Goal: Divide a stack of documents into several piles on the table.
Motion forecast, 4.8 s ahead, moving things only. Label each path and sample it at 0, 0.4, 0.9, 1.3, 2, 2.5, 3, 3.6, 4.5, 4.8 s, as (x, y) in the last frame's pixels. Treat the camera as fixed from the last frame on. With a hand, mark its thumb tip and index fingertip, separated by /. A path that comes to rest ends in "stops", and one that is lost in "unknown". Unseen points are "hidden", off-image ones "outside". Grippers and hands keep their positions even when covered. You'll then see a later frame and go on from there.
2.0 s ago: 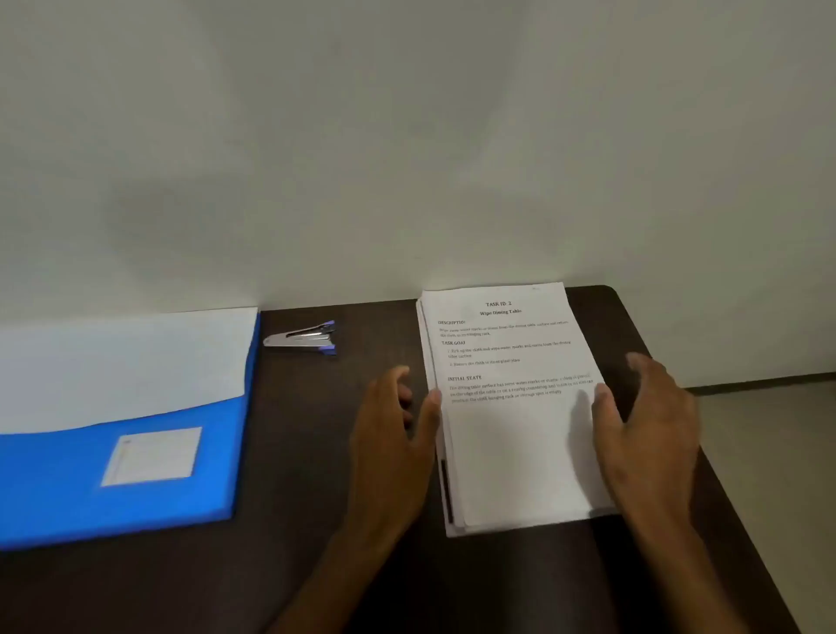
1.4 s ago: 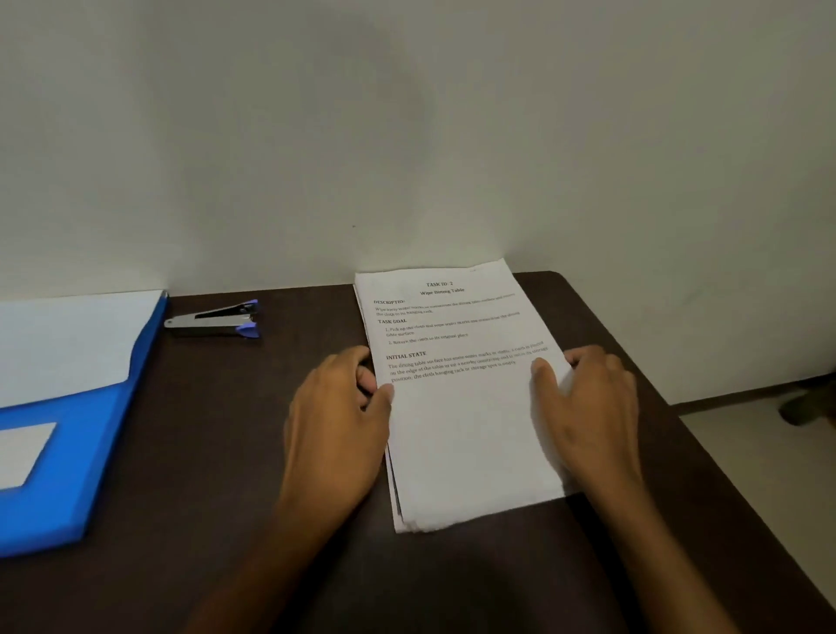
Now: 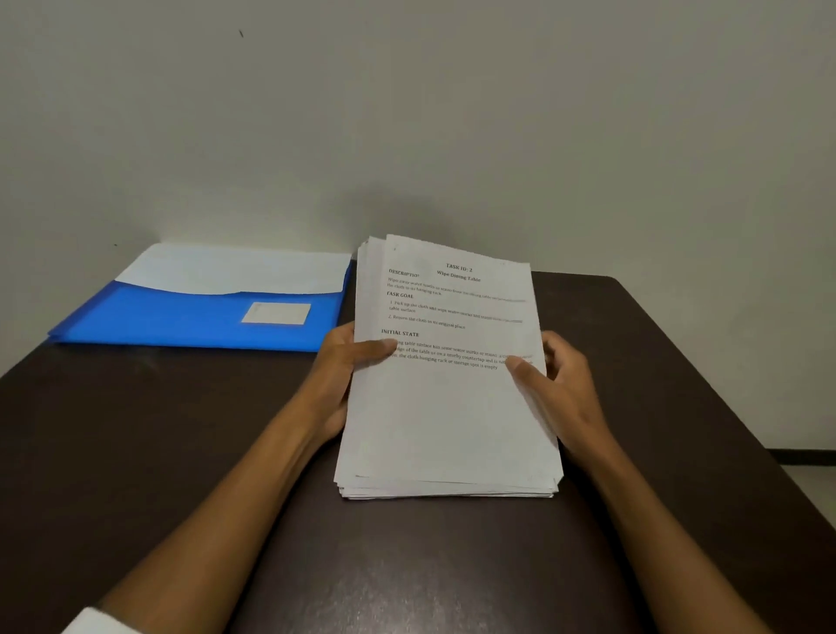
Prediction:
stack of printed documents: (447, 375) (449, 377) (449, 383) (445, 392) (357, 344) (372, 353) (422, 376) (426, 373) (401, 376) (302, 352)
Wipe Dining Table sheet: (453, 363) (467, 359) (467, 361) (466, 370) (588, 425) (644, 498) (656, 509) stops
small-print sheet with gray stripe: hidden hidden hidden hidden (364, 342) (379, 352) (430, 381) (431, 379) (410, 373) (440, 401)
left hand: (393, 352)/(400, 331) (387, 334)/(399, 322) (377, 332)/(391, 322) (375, 337)/(386, 328) (293, 306)/(303, 292) (312, 315)/(322, 298) (362, 329)/(372, 315) (356, 323)/(370, 309) (332, 311)/(356, 305) (262, 294)/(294, 287)
right hand: (514, 359)/(514, 346) (520, 357)/(517, 337) (524, 358)/(516, 335) (525, 364)/(518, 339) (633, 409)/(621, 393) (684, 467)/(697, 427) (615, 388)/(618, 370) (521, 361)/(534, 349) (515, 351)/(517, 349) (540, 373)/(540, 374)

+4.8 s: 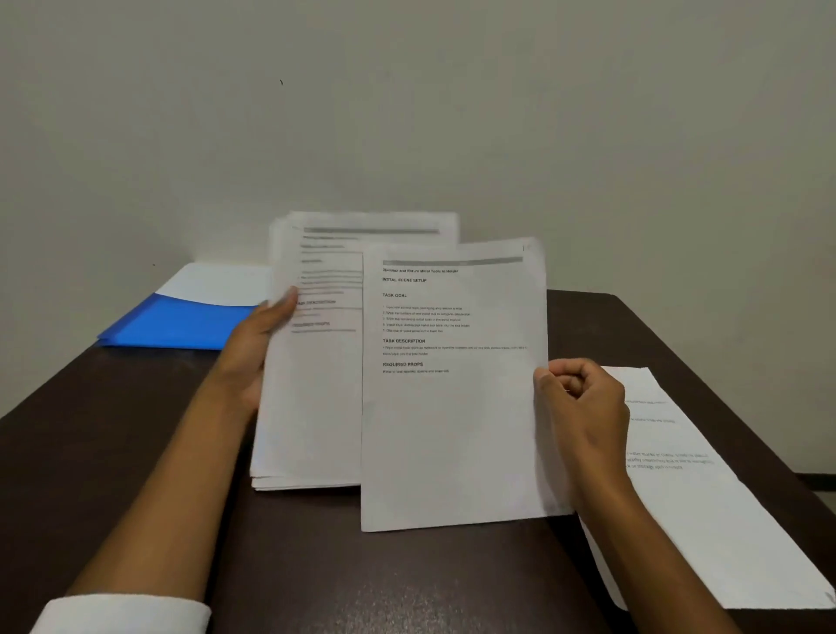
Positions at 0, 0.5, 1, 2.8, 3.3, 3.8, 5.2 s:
stack of printed documents: (333, 346) (252, 281) (324, 377) (334, 348) (313, 332) (293, 316) (197, 444)
small-print sheet with gray stripe: (460, 383) (464, 457) (446, 471) (442, 462) (442, 462) (442, 460) (446, 487)
small-print sheet with gray stripe: (333, 346) (249, 281) (327, 375) (336, 348) (316, 330) (295, 313) (201, 440)
left hand: (298, 295)/(326, 289) (193, 283)/(217, 277) (272, 323)/(282, 322) (293, 313)/(294, 296) unknown
right hand: (549, 367)/(549, 369) (554, 415)/(553, 417) (518, 439)/(521, 422) (489, 403)/(492, 390) (483, 433)/(487, 409) (487, 477)/(493, 436) (328, 437)/(350, 397)

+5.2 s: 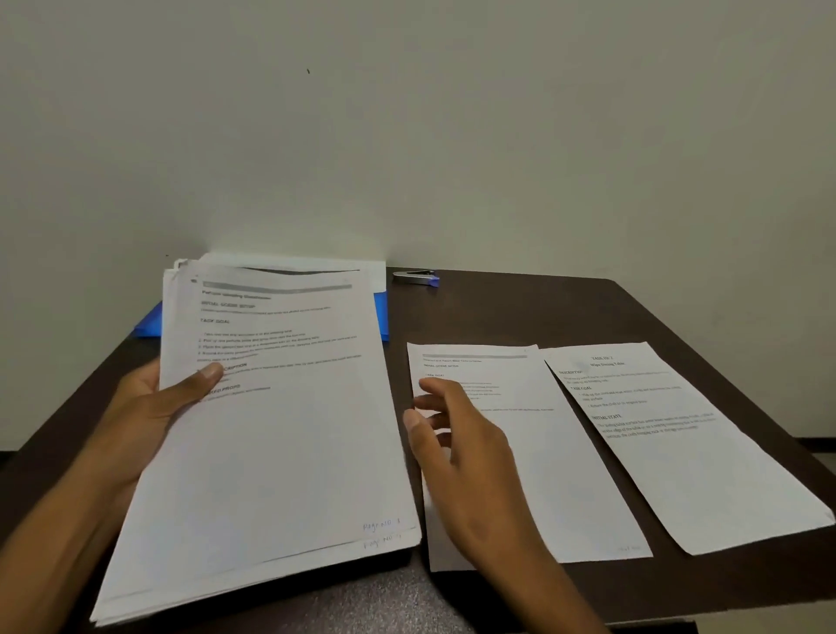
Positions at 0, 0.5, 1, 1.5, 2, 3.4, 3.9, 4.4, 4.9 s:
stack of printed documents: (268, 425) (327, 424) (325, 370) (321, 370) (324, 376) (275, 404) (285, 375) (293, 349) (411, 383)
small-print sheet with gray stripe: (270, 421) (353, 417) (351, 362) (327, 363) (329, 371) (375, 361) (556, 420) (538, 454) (585, 450)
coffee table task sheet: hidden hidden hidden hidden hidden (224, 426) (259, 384) (288, 350) (422, 379)
left hand: (213, 371)/(224, 349) (286, 371)/(285, 348) (276, 319)/(280, 296) (264, 336)/(267, 315) (264, 331)/(272, 318) (234, 330)/(269, 334) unknown
right hand: (412, 409)/(421, 374) (533, 475)/(519, 414) (532, 484)/(516, 435) (421, 363)/(424, 348) (412, 358)/(417, 349) (439, 360)/(432, 360) (613, 392)/(609, 399) (583, 427)/(591, 408) (503, 356)/(508, 340)

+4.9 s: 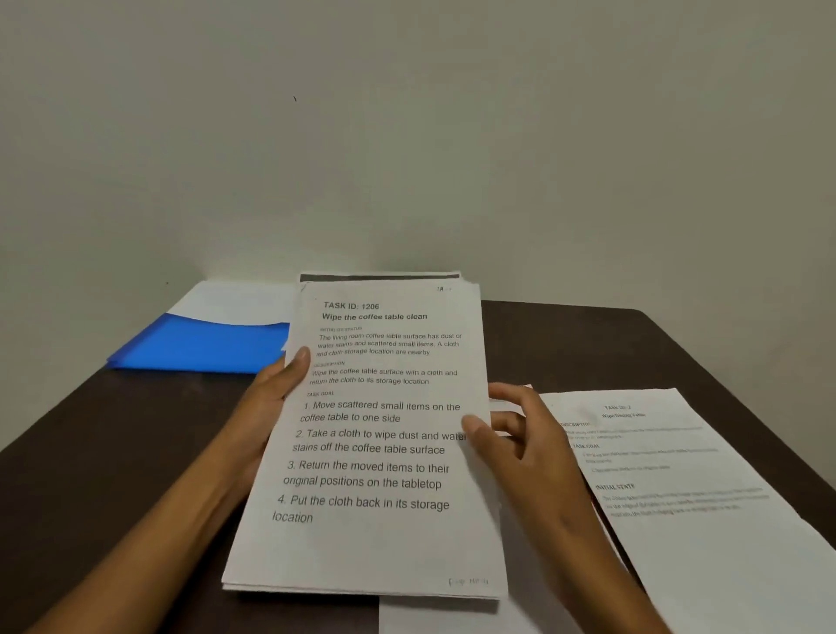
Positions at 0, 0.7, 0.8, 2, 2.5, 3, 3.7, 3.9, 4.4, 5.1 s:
stack of printed documents: (376, 431) (384, 439) (383, 438) hidden hidden (385, 444) (408, 448) (411, 451) (411, 465) outside
coffee table task sheet: (379, 431) (396, 430) (396, 429) (538, 427) (703, 522) (671, 507) stops
Dressing Table sheet with dark bands: hidden hidden hidden hidden hidden (391, 447) (411, 451) (417, 450) (441, 434) (293, 468)
right hand: (468, 411)/(478, 391) (491, 426)/(489, 397) (492, 426)/(489, 399) (643, 410)/(642, 421) (781, 483)/(796, 497) (731, 469)/(744, 467) (539, 408)/(513, 431) (499, 426)/(510, 417) (527, 427)/(523, 421) (401, 429)/(404, 438)

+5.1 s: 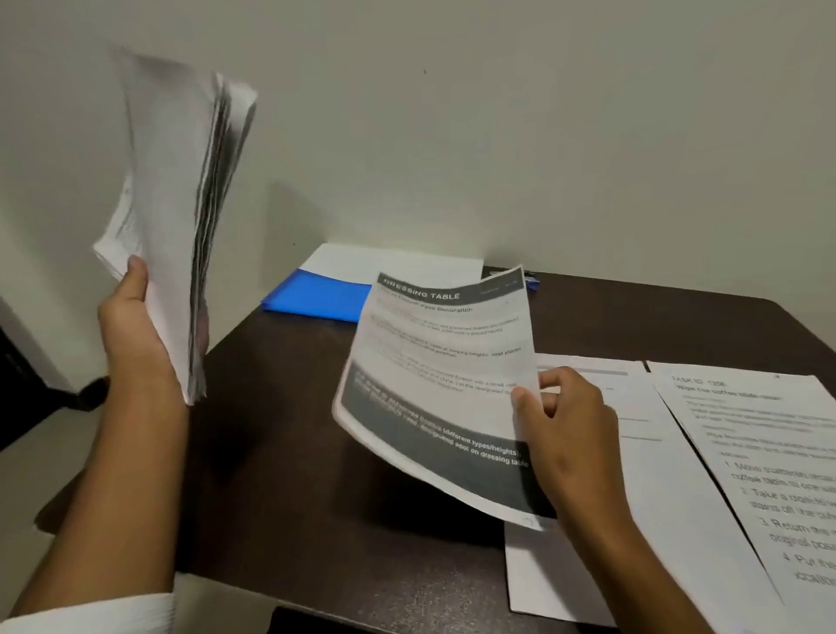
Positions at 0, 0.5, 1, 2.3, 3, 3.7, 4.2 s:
stack of printed documents: (176, 216) (316, 268) (425, 308) (463, 389) (416, 378) (411, 339) (477, 389)
Dressing Table sheet with dark bands: (447, 392) (379, 463) (363, 462) stops
small-print sheet with gray stripe: hidden (314, 268) (422, 303) (490, 335) (574, 328) (611, 454) (687, 467)
Bathroom Counter Cleaning sheet: hidden hidden hidden hidden (411, 382) (411, 344) (477, 395)
left hand: (147, 267)/(197, 261) (252, 275)/(274, 264) (351, 266)/(364, 259) (411, 313)/(422, 301) (387, 305)/(412, 301) (353, 291)/(374, 288) (420, 319)/(446, 318)
right hand: (524, 380)/(526, 389) (453, 426)/(476, 390) (539, 377)/(521, 389) (554, 373)/(559, 346) (644, 376)/(636, 374) (679, 495)/(687, 459) (625, 387)/(593, 392)

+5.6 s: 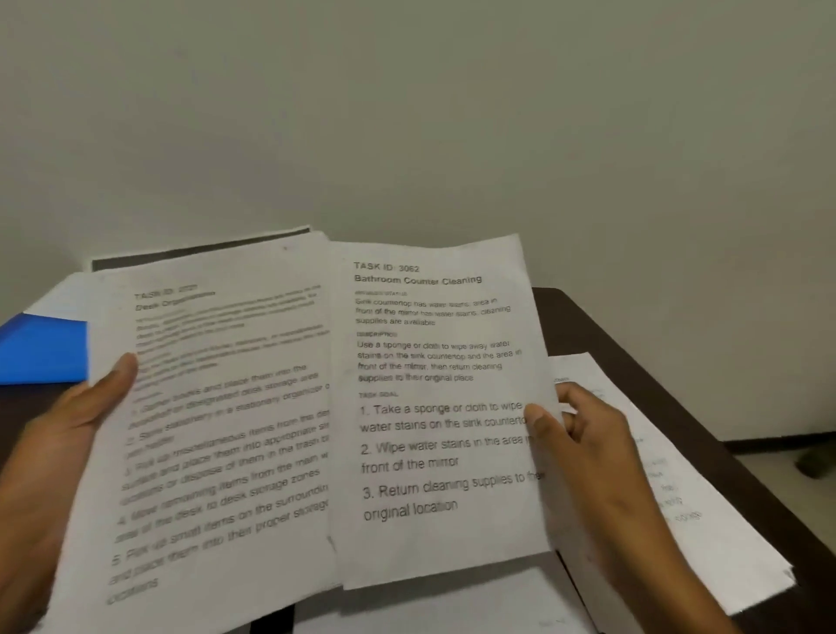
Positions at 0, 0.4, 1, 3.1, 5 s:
Desk Organization sheet: hidden hidden hidden (674, 345) (606, 478)

